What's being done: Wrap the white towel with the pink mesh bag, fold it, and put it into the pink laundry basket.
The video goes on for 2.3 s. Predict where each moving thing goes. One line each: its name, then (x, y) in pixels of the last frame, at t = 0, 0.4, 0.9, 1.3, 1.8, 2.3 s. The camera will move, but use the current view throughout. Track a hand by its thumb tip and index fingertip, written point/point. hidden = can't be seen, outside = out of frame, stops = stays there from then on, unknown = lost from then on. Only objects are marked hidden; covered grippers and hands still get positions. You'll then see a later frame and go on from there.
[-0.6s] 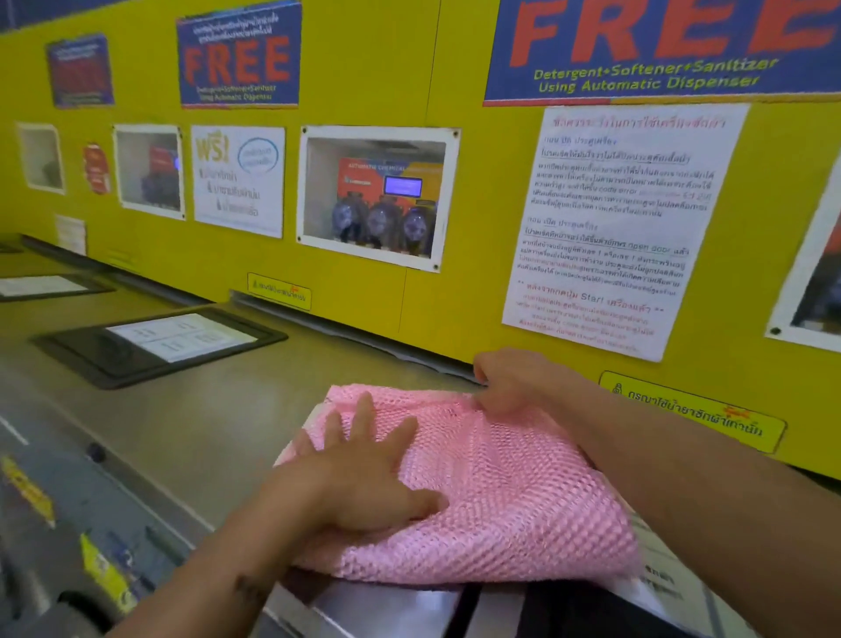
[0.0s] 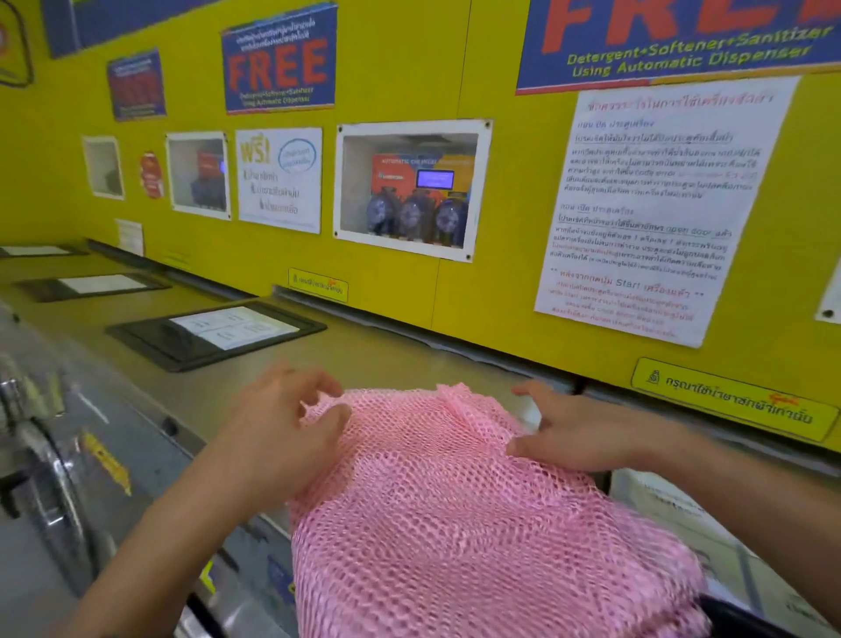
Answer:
pink mesh bag wrapped around white towel: (467, 520) (461, 563) outside outside hidden outside
left hand: (347, 409)/(345, 397) (364, 539)/(321, 446) outside outside unknown
right hand: (502, 439)/(507, 387) (497, 482)/(469, 403) outside/(382, 564) outside outside outside

